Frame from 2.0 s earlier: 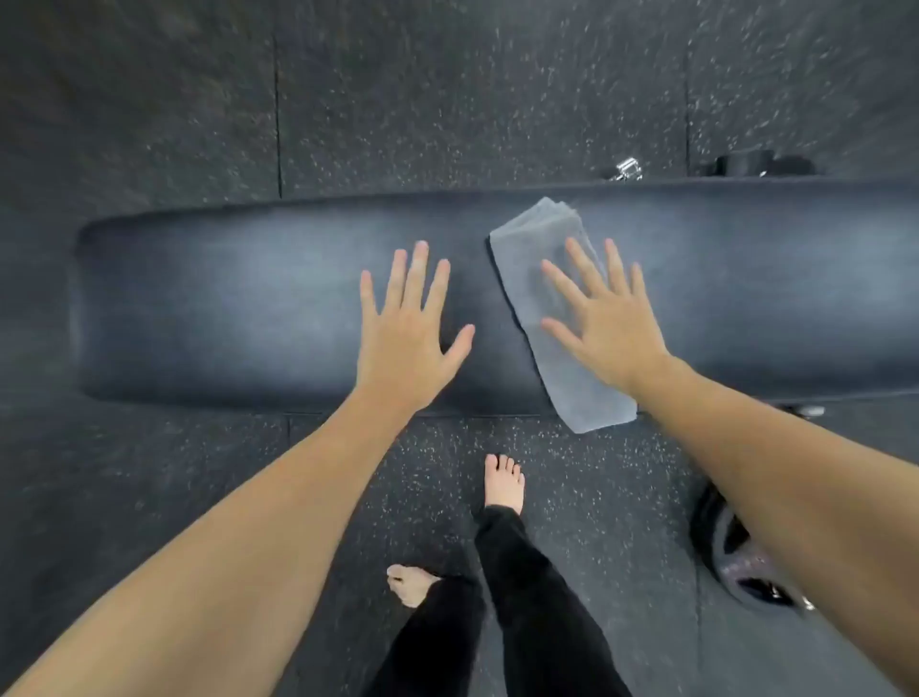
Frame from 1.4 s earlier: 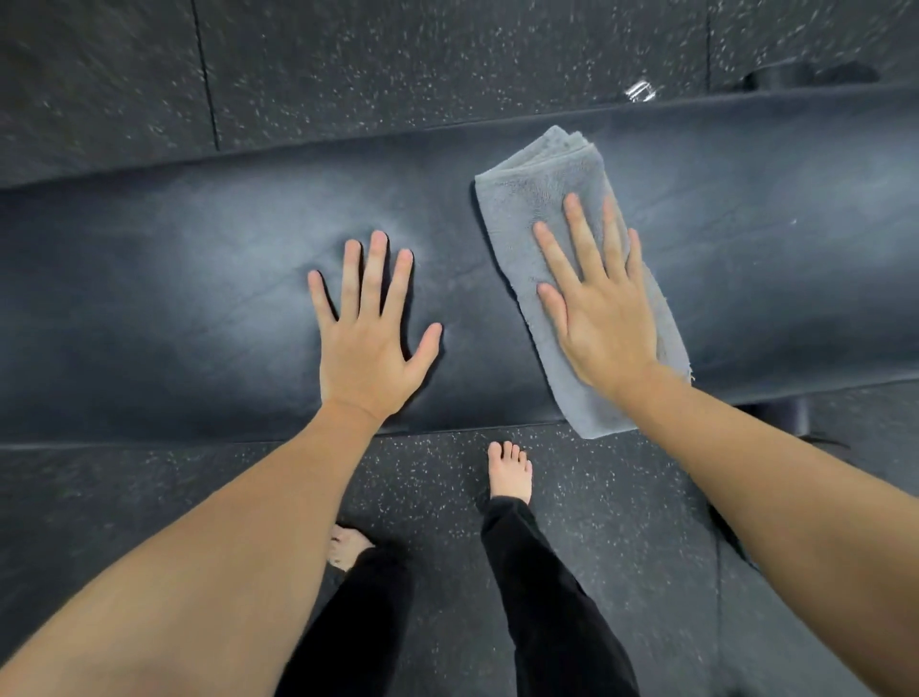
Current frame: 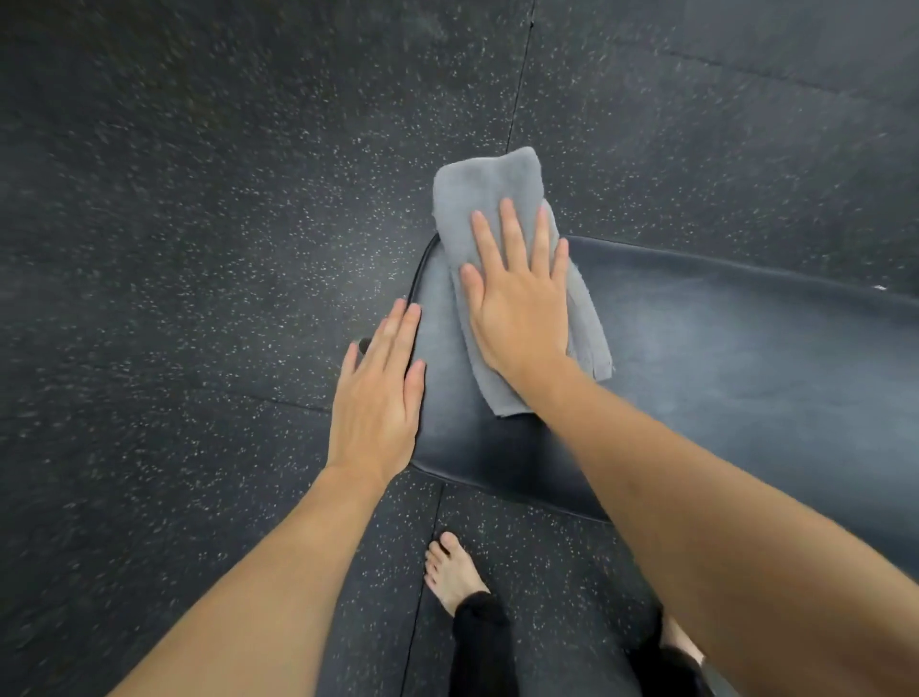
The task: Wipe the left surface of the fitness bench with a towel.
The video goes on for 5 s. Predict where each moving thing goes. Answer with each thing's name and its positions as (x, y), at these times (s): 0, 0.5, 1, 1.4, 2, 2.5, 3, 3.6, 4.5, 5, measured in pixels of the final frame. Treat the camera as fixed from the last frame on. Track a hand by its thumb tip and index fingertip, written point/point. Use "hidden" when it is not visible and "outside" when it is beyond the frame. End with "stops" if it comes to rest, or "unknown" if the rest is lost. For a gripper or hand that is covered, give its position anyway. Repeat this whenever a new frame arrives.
gray folded towel: (515, 283) (475, 415) (796, 472) (628, 299) (842, 367) (883, 504) outside outside outside outside
left hand: (413, 357)/(411, 304) (412, 313)/(394, 268) (611, 354)/(579, 294) (583, 347)/(566, 296) (591, 351)/(571, 302) (790, 373)/(774, 326) (837, 396)/(814, 336) (841, 392)/(812, 336) outside outside
right hand: (471, 267)/(484, 222) (408, 435)/(413, 370) (753, 472)/(763, 418) (585, 280)/(595, 232) (806, 341)/(815, 296) (854, 544)/(863, 490) (900, 412)/(918, 365) outside outside outside

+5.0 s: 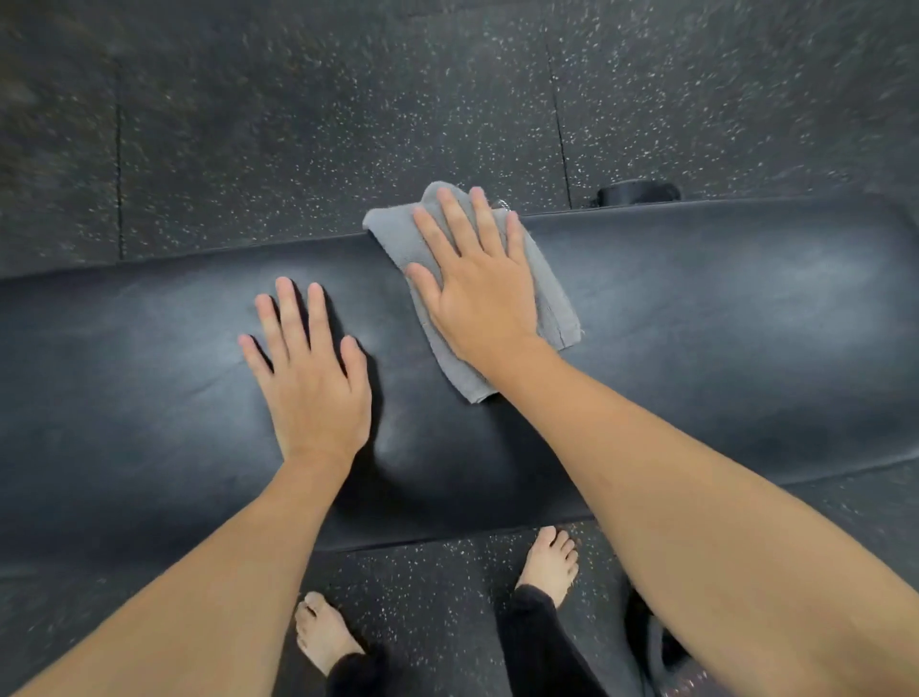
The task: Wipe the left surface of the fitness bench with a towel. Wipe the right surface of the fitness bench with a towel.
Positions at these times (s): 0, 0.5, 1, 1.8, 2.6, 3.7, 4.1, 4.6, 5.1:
gray folded towel: (475, 287) (629, 351) (680, 334) (899, 329) (811, 245) (260, 290) (355, 271) (91, 310) (43, 307)
left hand: (339, 341)/(306, 290) (425, 330)/(402, 273) (556, 289)/(536, 238) (558, 287)/(537, 236) (557, 291)/(538, 238) (108, 396)/(100, 336) (110, 397)/(100, 338) outside outside
right hand: (418, 265)/(429, 215) (594, 358)/(608, 300) (643, 324)/(663, 271) (871, 328)/(888, 279) (771, 176)/(776, 216) (184, 257)/(225, 262) (303, 232)/(328, 237) (4, 289)/(48, 264) outside/(14, 258)

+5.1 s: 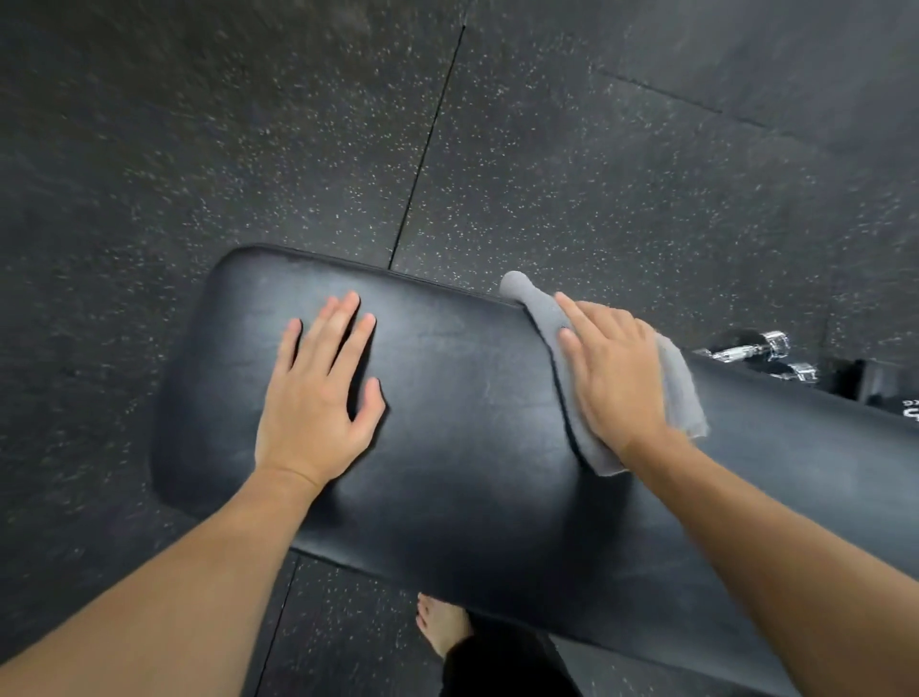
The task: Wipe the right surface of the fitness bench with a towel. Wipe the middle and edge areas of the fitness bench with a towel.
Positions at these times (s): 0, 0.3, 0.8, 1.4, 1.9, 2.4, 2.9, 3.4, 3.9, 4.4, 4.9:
gray folded towel: (617, 374) (434, 337) (517, 363) (227, 385) (338, 520) (449, 502) (397, 530) (544, 565) (723, 612) (762, 623) (901, 694)
left hand: (366, 375)/(363, 315) (362, 376)/(358, 315) (312, 365)/(315, 330) (18, 413)/(45, 384) (158, 408)/(180, 393) (306, 430)/(310, 403) (320, 453)/(328, 399) (443, 525)/(437, 468) (617, 518)/(616, 455) (644, 539)/(633, 470) (798, 568)/(807, 510)
right hand: (569, 328)/(562, 297) (381, 283)/(384, 258) (478, 311)/(485, 281) (149, 389)/(171, 400) (334, 570)/(308, 546) (409, 500)/(435, 463) (369, 588)/(347, 542) (528, 602)/(545, 563) (646, 640)/(716, 591) (701, 645)/(746, 603) outside/(896, 660)

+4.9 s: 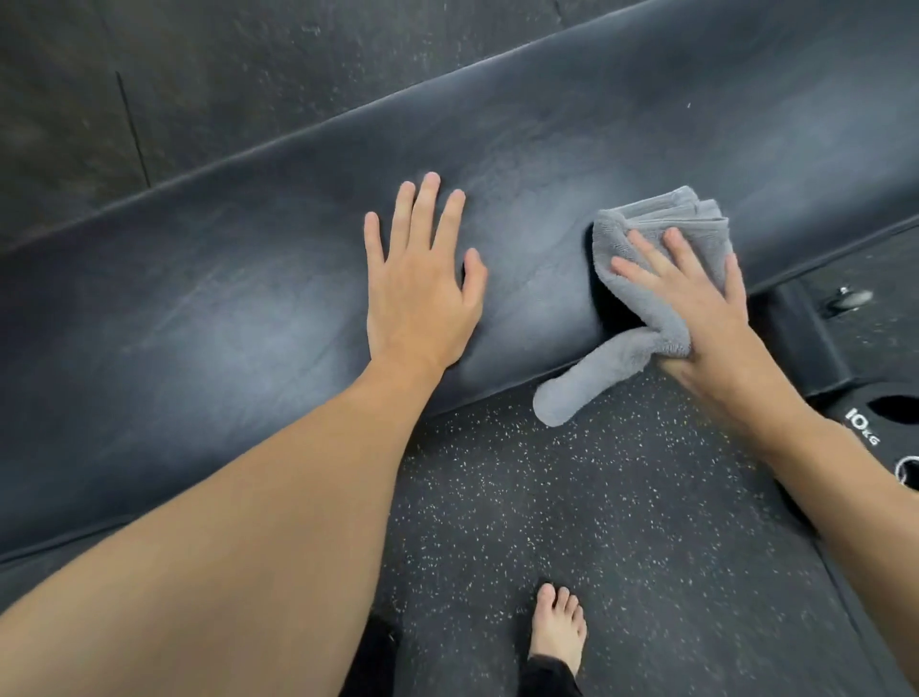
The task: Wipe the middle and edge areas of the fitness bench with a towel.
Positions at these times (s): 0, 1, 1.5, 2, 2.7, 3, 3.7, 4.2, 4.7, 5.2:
gray folded towel: (655, 290) (599, 337) (820, 244) (842, 237) (777, 247) outside outside outside outside outside
left hand: (462, 248)/(446, 194) (470, 249)/(458, 191) (662, 169)/(666, 118) (658, 173)/(667, 116) (772, 69)/(766, 29) (772, 76)/(767, 20) outside outside outside outside
right hand: (640, 350)/(612, 260) (539, 311)/(608, 285) (805, 219)/(854, 192) (801, 233)/(869, 202) (746, 251)/(822, 198) outside outside outside outside outside

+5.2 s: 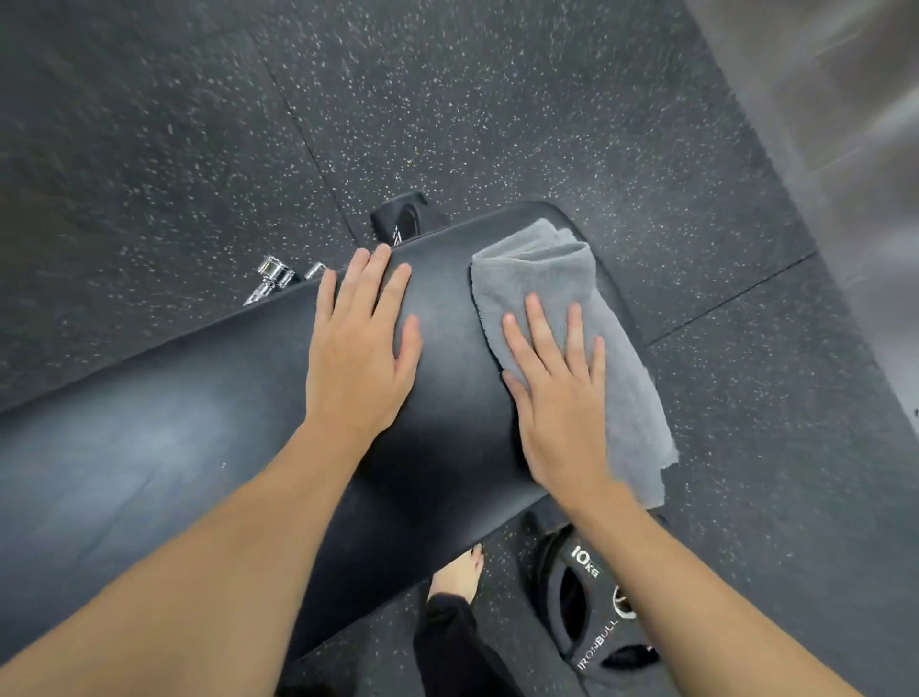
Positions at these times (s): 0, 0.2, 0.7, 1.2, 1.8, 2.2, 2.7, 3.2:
gray folded towel: (574, 356) (487, 240) (422, 286) (224, 388) (18, 475) outside outside outside
left hand: (404, 313)/(396, 268) (311, 370)/(303, 322) (135, 481)/(126, 411) (98, 477)/(70, 421) outside outside outside outside
right hand: (510, 366)/(507, 315) (412, 234)/(400, 215) (361, 239)/(401, 261) (118, 349)/(161, 362) outside outside outside outside

